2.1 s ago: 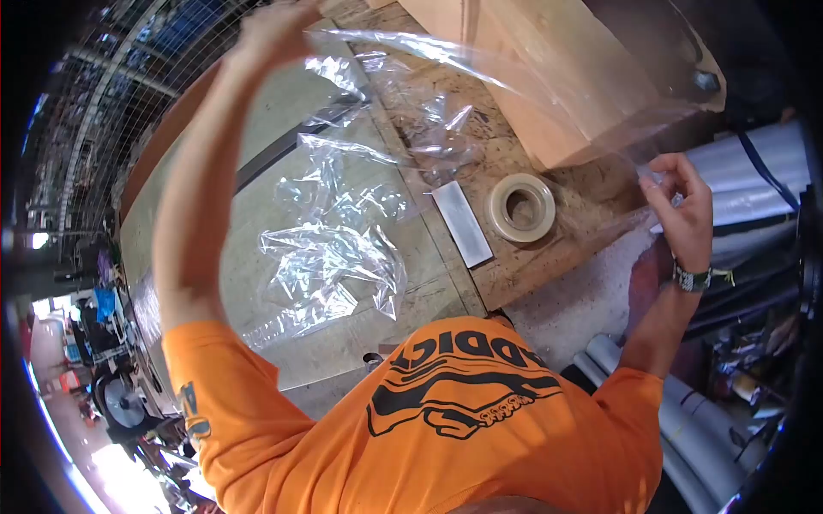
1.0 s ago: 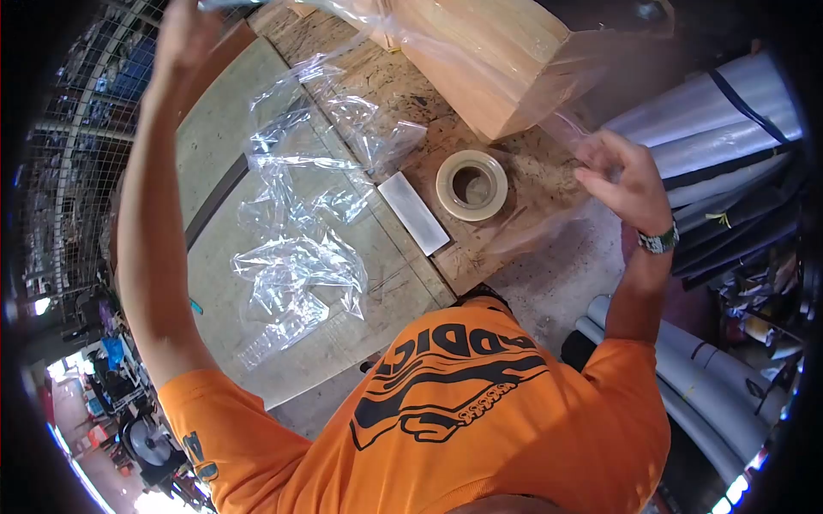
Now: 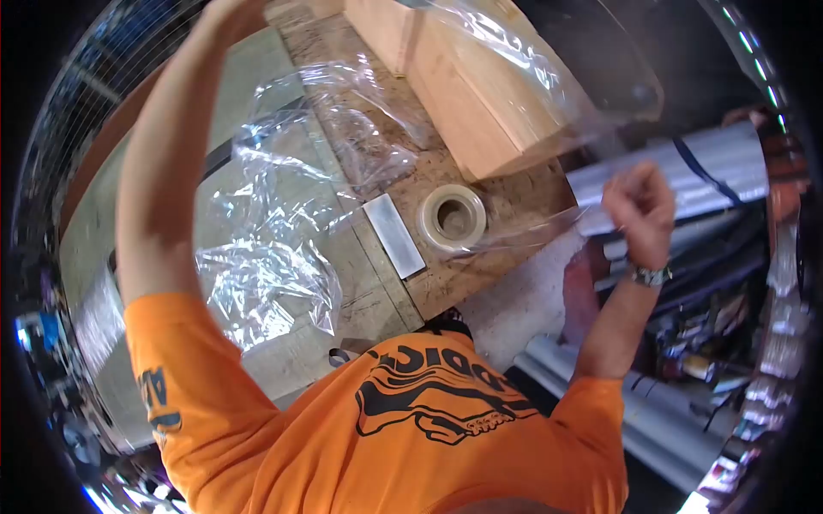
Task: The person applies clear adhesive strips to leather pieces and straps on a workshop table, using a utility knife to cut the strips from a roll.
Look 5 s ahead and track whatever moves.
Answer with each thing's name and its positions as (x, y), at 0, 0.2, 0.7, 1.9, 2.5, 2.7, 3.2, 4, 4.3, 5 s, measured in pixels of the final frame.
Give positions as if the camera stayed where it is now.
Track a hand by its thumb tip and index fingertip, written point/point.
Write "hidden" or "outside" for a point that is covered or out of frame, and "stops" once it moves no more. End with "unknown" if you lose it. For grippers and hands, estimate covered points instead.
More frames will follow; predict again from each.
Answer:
long clear plastic strip: (509, 75) (528, 63) (438, 92) (417, 41) (368, 37) (396, 71) (360, 40) (394, 126) (418, 63) (415, 48)

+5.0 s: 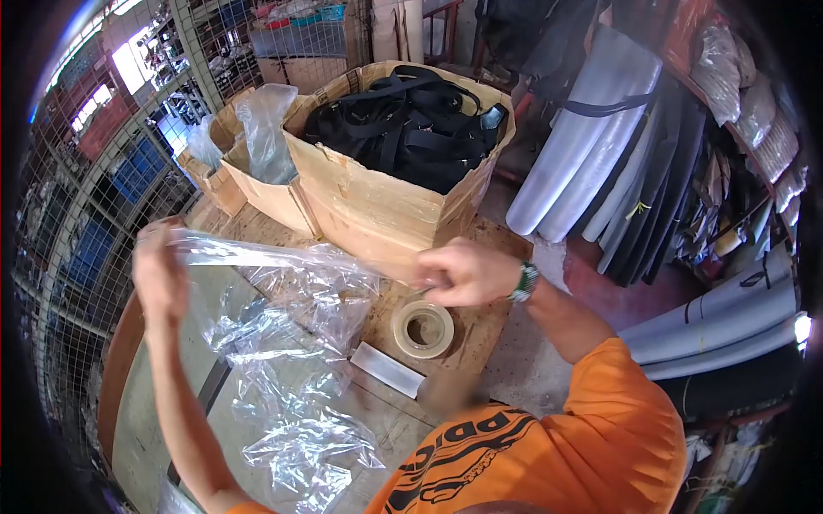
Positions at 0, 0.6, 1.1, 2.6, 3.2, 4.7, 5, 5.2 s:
long clear plastic strip: (289, 257) (277, 261) (350, 300) (284, 240) (305, 243) (295, 246) (341, 299) (351, 276)
left hand: (180, 257)/(184, 230) (181, 217)/(179, 188) (315, 296)/(319, 252) (143, 205)/(146, 182) (199, 239)/(204, 213) (169, 212)/(165, 203) (284, 305)/(274, 244) (315, 276)/(319, 247)
right hand: (428, 297)/(428, 284) (392, 298)/(395, 287) (378, 309)/(379, 298) (434, 288)/(438, 282) (429, 285)/(430, 275) (457, 282)/(458, 272) (417, 296)/(419, 283) (404, 303)/(402, 287)

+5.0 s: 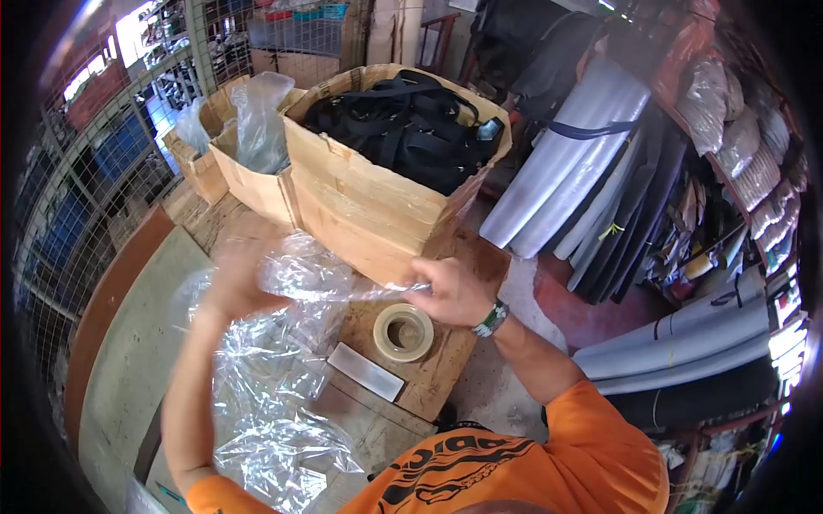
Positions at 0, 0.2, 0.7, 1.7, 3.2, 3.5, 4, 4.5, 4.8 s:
long clear plastic strip: (334, 293) (349, 269) (355, 300) (309, 217) (410, 260) (412, 272) (415, 294) (325, 251) (373, 221)
left hand: (269, 297)/(264, 232) (309, 267)/(317, 237) (322, 304)/(326, 244) (184, 201)/(182, 178) (405, 259)/(397, 227) unknown
right hand: (412, 294)/(414, 281) (402, 299)/(400, 283) (414, 297)/(414, 286) (459, 278)/(461, 271) (430, 268)/(435, 259) unknown

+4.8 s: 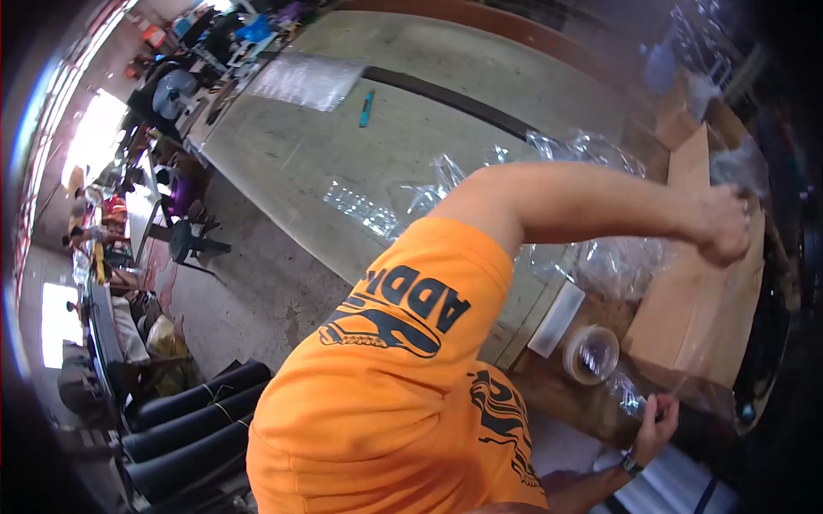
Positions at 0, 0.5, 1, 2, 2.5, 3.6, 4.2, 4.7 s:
long clear plastic strip: (714, 321) (677, 297) (712, 270) (660, 361) (777, 283) (700, 311) (710, 365) (688, 400)
left hand: (721, 256)/(720, 245) (665, 357)/(683, 343) (706, 131)/(710, 120) (666, 325)/(712, 314) (790, 184)/(786, 171) (707, 122)/(716, 115) (765, 127)/(781, 127) (710, 367)/(719, 374)
right hand: (651, 399)/(654, 402) (657, 382)/(663, 384) (630, 418)/(631, 424) (640, 404)/(642, 407) (626, 402)/(633, 400) (651, 408)/(652, 411) (648, 397)/(646, 400) (679, 404)/(674, 412)

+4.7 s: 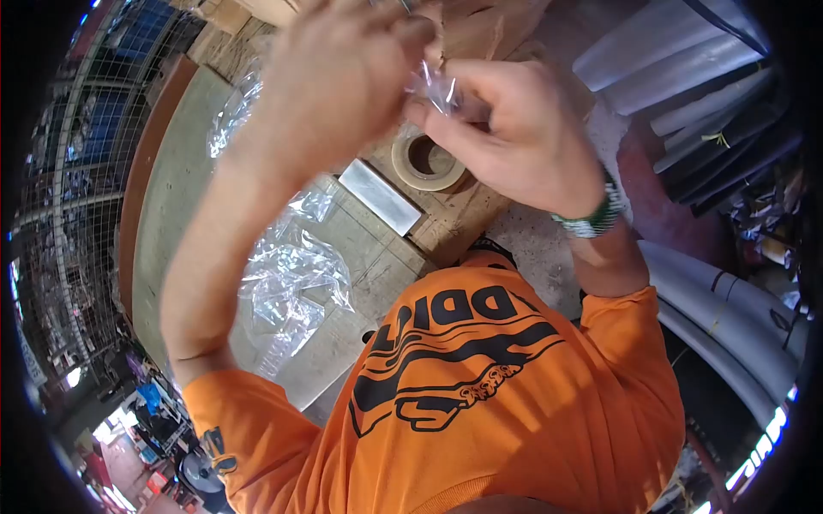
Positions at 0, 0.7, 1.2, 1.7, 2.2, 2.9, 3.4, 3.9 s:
long clear plastic strip: (435, 87) (398, 65) (354, 38) (395, 34) (450, 137) (442, 97) (347, 40) (350, 44)
left hand: (369, 44)/(393, 13) (365, 65)/(383, 2) (173, 79)/(170, 51) unknown
right hand: (432, 113)/(463, 110) (444, 133)/(464, 132) (526, 137)/(542, 145) (509, 174)/(532, 163) (451, 177)/(470, 163) (450, 133)/(474, 131) (509, 148)/(519, 157) (461, 162)/(485, 155)

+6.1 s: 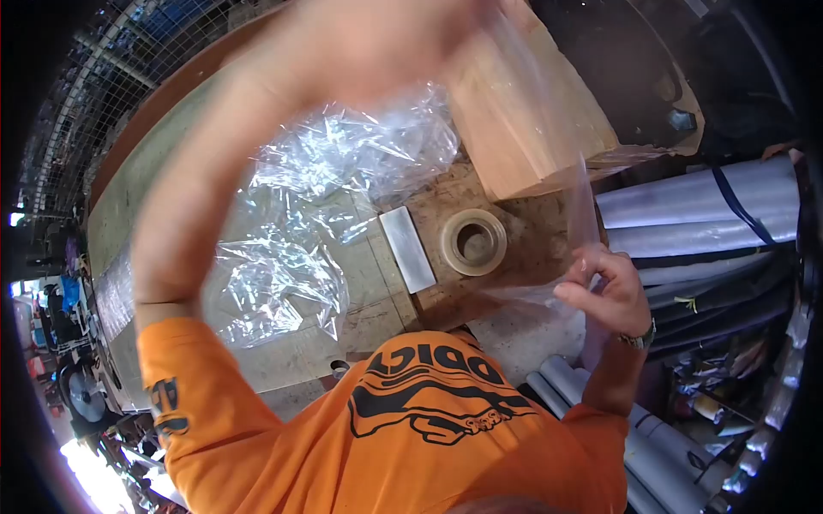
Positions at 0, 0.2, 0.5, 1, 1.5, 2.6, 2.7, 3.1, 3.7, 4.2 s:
long clear plastic strip: (547, 109) (503, 80) (497, 202) (473, 107) (521, 129) (508, 141) (500, 160) (520, 123) (531, 171) (475, 143)
left hand: (459, 32)/(472, 29) outside (478, 202)/(535, 151) (329, 6)/outside (413, 24)/(445, 26) (332, 28)/outside (379, 100)/(421, 45) outside (490, 147)/(524, 129) (401, 130)/(434, 81)
right hand: (560, 294)/(575, 291) (581, 294)/(591, 296) (521, 237)/(527, 251) (581, 289)/(587, 294) (563, 292)/(572, 282) (592, 296)/(594, 291) (560, 279)/(565, 274) (572, 308)/(574, 290) (544, 294)/(547, 281) (522, 257)/(528, 256)

